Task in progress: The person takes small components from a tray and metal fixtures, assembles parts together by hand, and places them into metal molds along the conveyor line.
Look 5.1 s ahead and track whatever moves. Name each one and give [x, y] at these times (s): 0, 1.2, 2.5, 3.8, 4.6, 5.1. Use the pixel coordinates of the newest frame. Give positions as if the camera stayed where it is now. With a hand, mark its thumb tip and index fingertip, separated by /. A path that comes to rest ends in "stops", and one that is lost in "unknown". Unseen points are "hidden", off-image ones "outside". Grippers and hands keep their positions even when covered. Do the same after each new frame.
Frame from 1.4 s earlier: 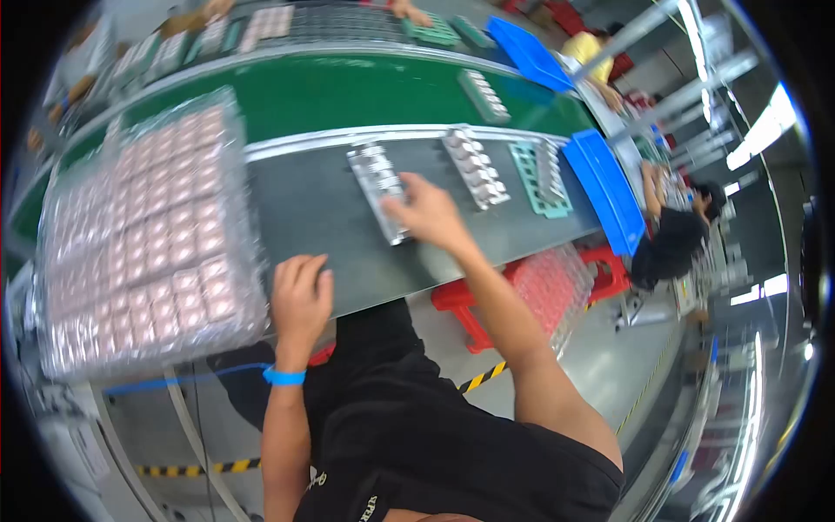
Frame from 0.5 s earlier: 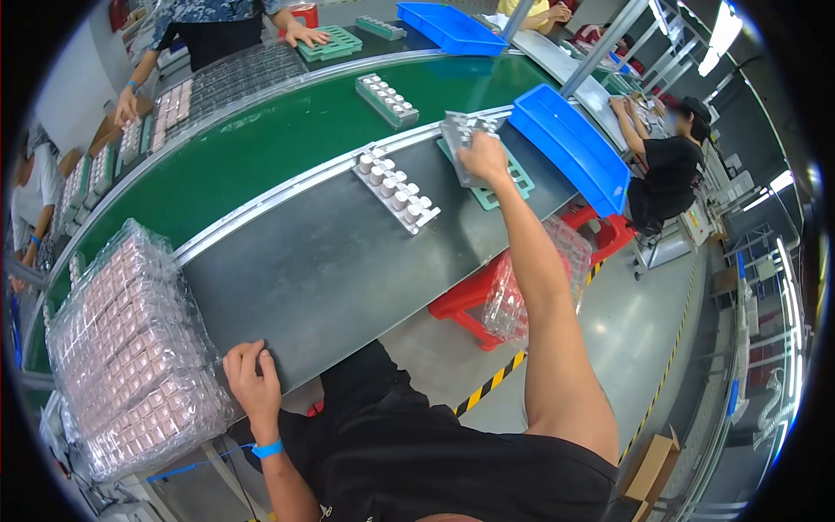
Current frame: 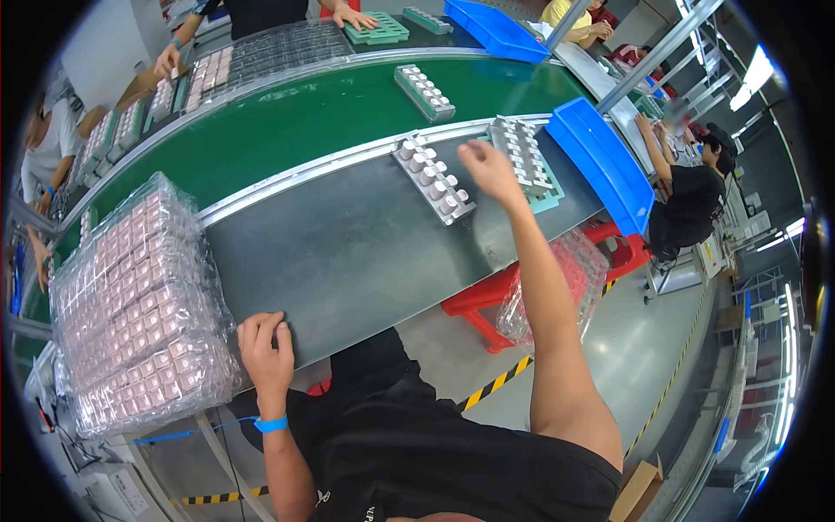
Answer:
silver metal fixture: [433, 179] [321, 254] [304, 278] stops
small pink components: hidden hidden [289, 316] [284, 334] [280, 340] [233, 304]
left hand: [280, 327]/[279, 317] [316, 316]/[306, 294] [289, 339]/[274, 317] [285, 354]/[273, 331] [291, 362]/[260, 329] [285, 359]/[236, 328]
right hand: [457, 152]/[470, 145] [321, 218]/[324, 200] [284, 295]/[277, 288] [287, 323]/[277, 312] [280, 337]/[285, 328] [230, 302]/[237, 294]

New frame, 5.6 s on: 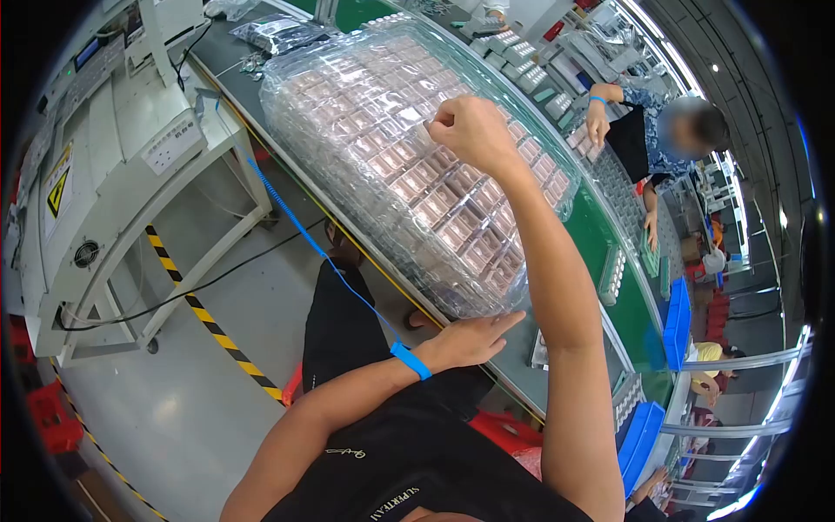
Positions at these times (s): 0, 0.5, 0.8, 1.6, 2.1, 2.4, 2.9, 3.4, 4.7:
small pink components: hidden hidden hidden hidden [539, 334] [514, 328] [521, 336] stops
left hand: [502, 344]/[520, 309] [503, 345]/[517, 317] [501, 344]/[515, 320] [540, 347]/[554, 334] [539, 335]/[545, 326] [513, 327]/[521, 319] [507, 349]/[531, 326] [513, 345]/[531, 331] [520, 341]/[532, 325]
right hand: [437, 127]/[446, 128] [425, 131]/[432, 132] [423, 130]/[430, 129] [562, 346]/[562, 337] [581, 351]/[582, 346] [538, 348]/[543, 343] [570, 327]/[573, 317] [568, 323]/[565, 320] [590, 312]/[588, 309]

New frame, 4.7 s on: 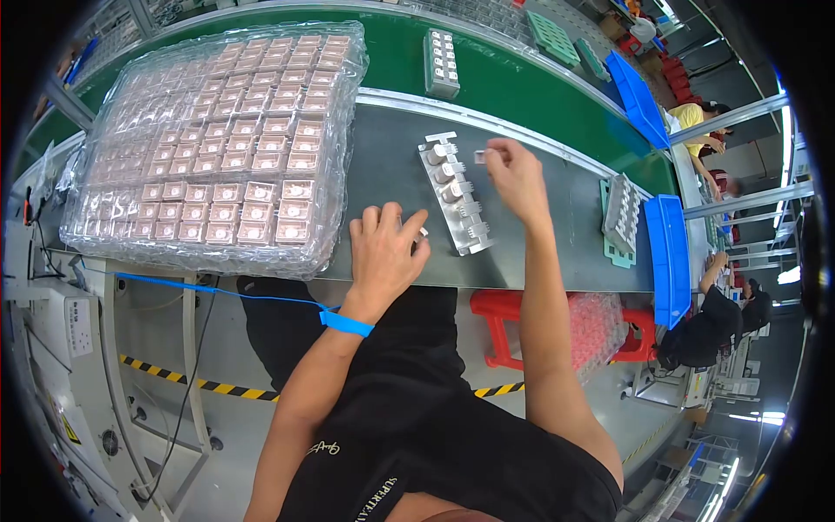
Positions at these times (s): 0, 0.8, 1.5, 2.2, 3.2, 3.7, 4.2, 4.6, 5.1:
silver metal fixture: [441, 63] [441, 63] [441, 63] [441, 63] [381, 42] [386, 40] [430, 60] [430, 60] [416, 55]
green plastic strip: hidden hidden hidden hidden hidden hidden [511, 71] [500, 82] [409, 73]
right hand: [491, 150]/[491, 146] [440, 211]/[433, 200] [446, 181]/[443, 162] [487, 186]/[486, 166] [361, 73]/[389, 52] [385, 75]/[406, 49] [512, 98]/[511, 80] [524, 103]/[524, 91] [441, 48]/[438, 45]

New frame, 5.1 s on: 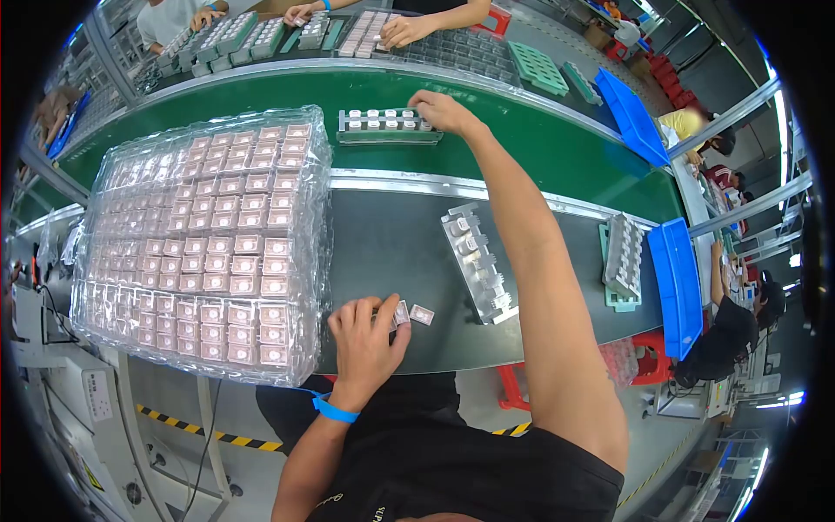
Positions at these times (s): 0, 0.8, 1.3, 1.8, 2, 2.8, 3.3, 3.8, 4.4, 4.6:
silver metal fixture: [388, 125] [506, 158] [536, 227] [538, 238] stops
green plastic strip: [388, 138] [492, 167] [521, 233] [518, 228] [518, 228] [585, 268] [589, 269] [632, 248] [628, 263] [628, 263]
green plastic strip: hidden hidden [546, 217] [521, 247] [516, 254] [569, 263] [583, 265] [630, 247] [626, 263] [626, 263]
right hand: [417, 108]/[414, 103] [521, 184]/[528, 147] [533, 263]/[568, 239] [536, 277]/[556, 259] [536, 271]/[550, 263] [574, 295]/[591, 288] [588, 298]/[604, 287] [633, 261]/[636, 263] [483, 329]/[481, 309] [427, 330]/[416, 311]

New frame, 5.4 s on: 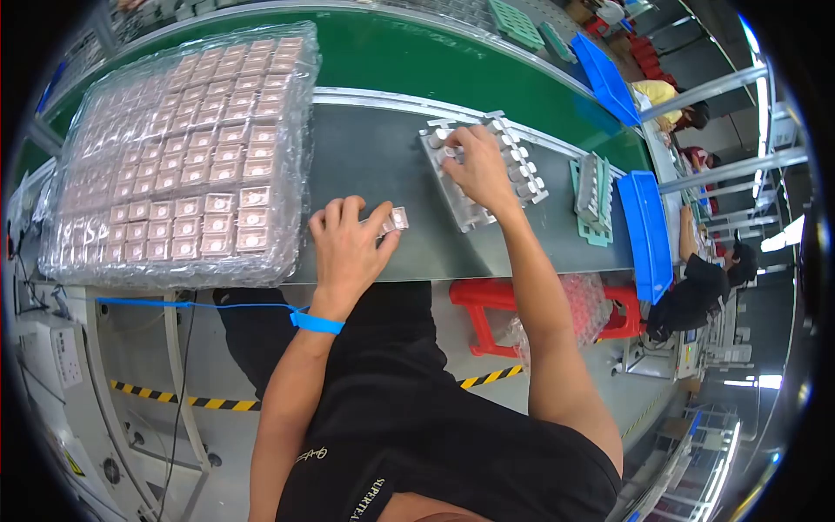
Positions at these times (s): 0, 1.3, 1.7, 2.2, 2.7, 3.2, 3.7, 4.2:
small pink components: [389, 222] [375, 227] [374, 227] [371, 233] [375, 230] [363, 237] [362, 238] [368, 227]
small pink components: hidden [410, 217] [410, 218] [398, 219] [390, 221] stops
left hand: [391, 232]/[385, 208] [365, 252]/[363, 217] [363, 250]/[357, 216] [361, 250]/[358, 217] [377, 249]/[369, 223] [366, 252]/[355, 228] [364, 252]/[353, 230] [367, 240]/[359, 215]
right hand: [449, 160]/[452, 145] [432, 137]/[431, 129] [408, 199]/[416, 190] [393, 223]/[403, 216] [391, 221]/[401, 219] [401, 218]/[408, 215] [400, 218]/[408, 214] [415, 210]/[412, 203]

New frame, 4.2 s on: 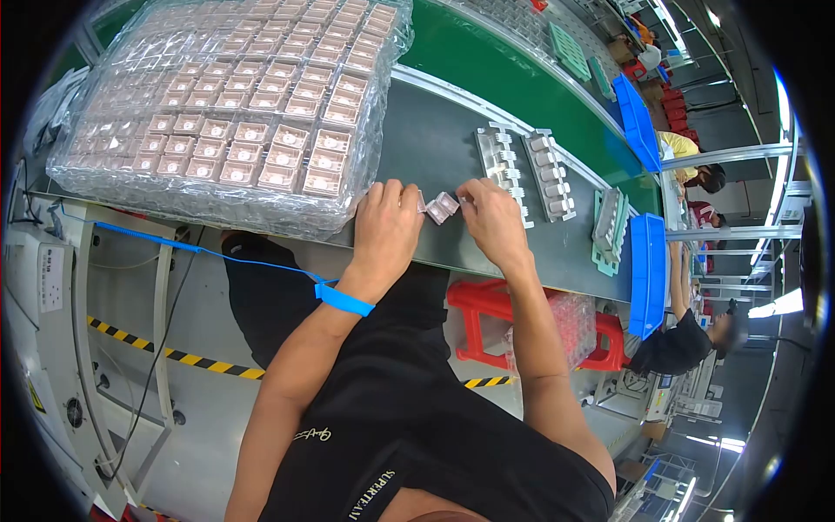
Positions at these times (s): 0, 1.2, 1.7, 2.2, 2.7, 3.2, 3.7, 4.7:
small pink components: [420, 205] [445, 245] [117, 114] [132, 121] [137, 122] [124, 135] [115, 142] hidden
small pink components: [447, 204] [454, 188] [225, 18] [199, 39] [201, 41] [201, 42] [207, 42] hidden
left hand: [415, 217]/[415, 191] [443, 260]/[437, 244] [133, 119]/[113, 102] [137, 131]/[120, 122] [142, 133]/[127, 132] [118, 150]/[117, 132] [113, 148]/[112, 139] [348, 279]/[361, 263]
right hand: [467, 200]/[465, 192] [463, 186]/[467, 185] [248, 13]/[262, 14] [213, 40]/[216, 34] [210, 41]/[215, 38] [211, 40]/[219, 37] [219, 35]/[219, 34] [495, 80]/[491, 73]

